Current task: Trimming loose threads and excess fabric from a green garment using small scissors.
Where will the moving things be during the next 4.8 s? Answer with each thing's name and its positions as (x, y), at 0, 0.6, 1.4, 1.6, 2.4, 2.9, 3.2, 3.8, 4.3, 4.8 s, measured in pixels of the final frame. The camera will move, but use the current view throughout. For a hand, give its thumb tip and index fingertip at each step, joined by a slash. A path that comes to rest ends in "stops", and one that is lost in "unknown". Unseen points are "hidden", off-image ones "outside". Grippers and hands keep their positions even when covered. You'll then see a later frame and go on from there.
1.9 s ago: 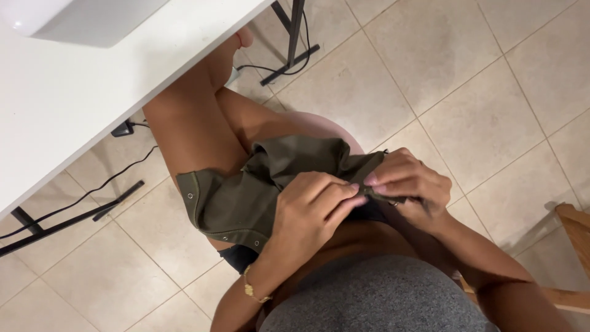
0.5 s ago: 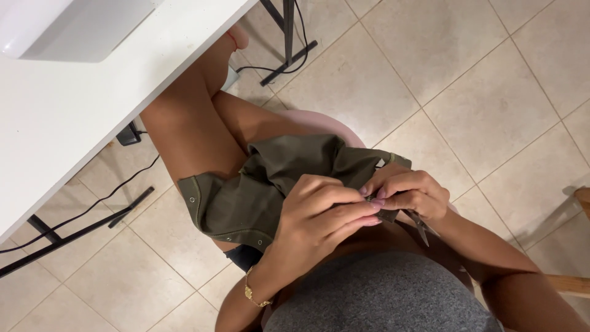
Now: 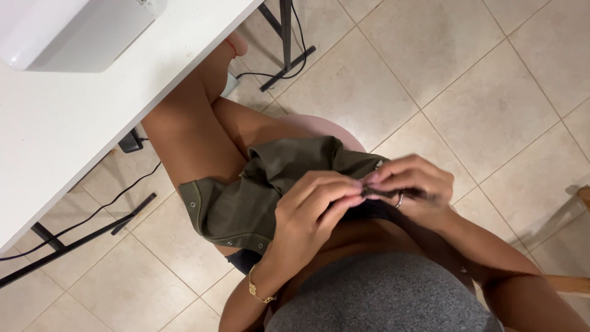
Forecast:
small metal scissors: (412, 196) (400, 170) (394, 160) (393, 160) (389, 161) (404, 164) (409, 166) (402, 193) (399, 192) (420, 106)
left hand: (362, 196)/(364, 187) (348, 173)/(349, 161) (341, 162)/(347, 162) (341, 170)/(345, 165) (283, 250)/(271, 209) (351, 180)/(352, 170) (361, 189)/(363, 178) (357, 186)/(368, 177) (355, 183)/(365, 174) (357, 220)/(361, 220)
right hand: (372, 196)/(377, 186) (358, 179)/(361, 166) (362, 168)/(365, 175) (361, 169)/(365, 175) (360, 168)/(361, 173) (362, 177)/(364, 171) (368, 174)/(374, 171) (371, 186)/(363, 180) (366, 186)/(363, 180) (405, 120)/(412, 86)

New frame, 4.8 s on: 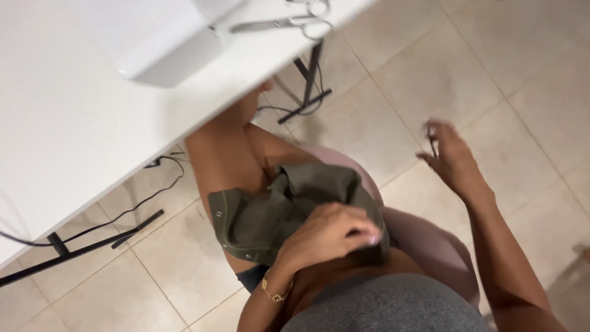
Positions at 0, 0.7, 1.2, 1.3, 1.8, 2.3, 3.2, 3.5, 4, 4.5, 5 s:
olive green garment with snaps: (295, 207) (261, 213) (279, 189) (278, 185) (261, 196) (271, 191) (300, 211) (312, 217) stops
small metal scissors: (432, 145) (416, 43) outside outside hidden hidden hidden hidden hidden hidden hidden
pink tweezers: hidden outside outside outside hidden hidden (393, 221) (404, 241) (416, 236) (411, 234) (409, 234)
left hand: (377, 238)/(380, 240) (300, 176)/(308, 186) (321, 219)/(330, 194) (315, 229)/(332, 216) (311, 182)/(317, 184) (290, 182)/(306, 175) (338, 225)/(347, 216) (345, 236)/(357, 228) (347, 239)/(359, 233) stops
right hand: (419, 157)/(426, 127) (305, 190)/(291, 156) outside outside outside unknown

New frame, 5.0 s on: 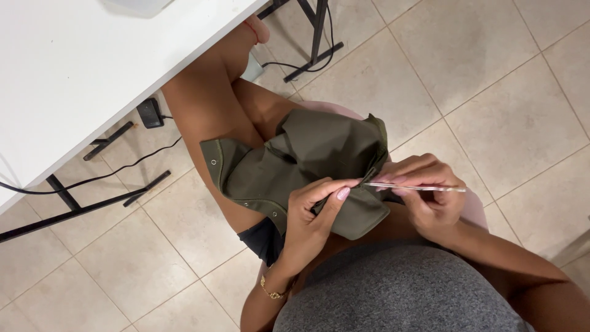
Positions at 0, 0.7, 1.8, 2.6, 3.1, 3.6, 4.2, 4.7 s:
pink tweezers: (415, 187) (424, 180) (440, 167) (409, 197) (413, 185) (416, 157) (406, 181) (407, 193)
left hand: (346, 187)/(360, 181) (346, 186)/(360, 179) (347, 188)/(362, 179) (345, 182)/(355, 176) (344, 182)/(357, 176) (356, 189)/(362, 175) (364, 200)/(356, 172) (358, 189)/(362, 176)
right hand: (396, 186)/(401, 181) (403, 185)/(408, 180) (419, 167)/(423, 162) (391, 193)/(394, 189) (392, 181)/(394, 177) (399, 162)/(403, 155) (380, 184)/(387, 177) (387, 190)/(391, 184)

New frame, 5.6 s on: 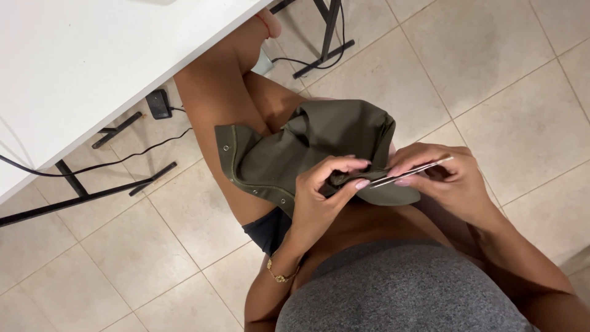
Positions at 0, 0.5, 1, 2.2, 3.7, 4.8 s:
olive green garment with snaps: (312, 151) (323, 153) (312, 159) (314, 160) (232, 164) (240, 173)
pink tweezers: (410, 172) (452, 156) (417, 202) (494, 103) (241, 196) (255, 224)
left hand: (366, 180)/(365, 164) (340, 178)/(353, 169) (333, 180)/(344, 174) (335, 182)/(346, 172) (201, 193)/(205, 192) (239, 210)/(251, 212)
right hand: (399, 180)/(395, 170) (438, 163)/(438, 155) (414, 185)/(401, 187) (447, 104)/(464, 95) (241, 208)/(237, 207) (237, 222)/(233, 227)

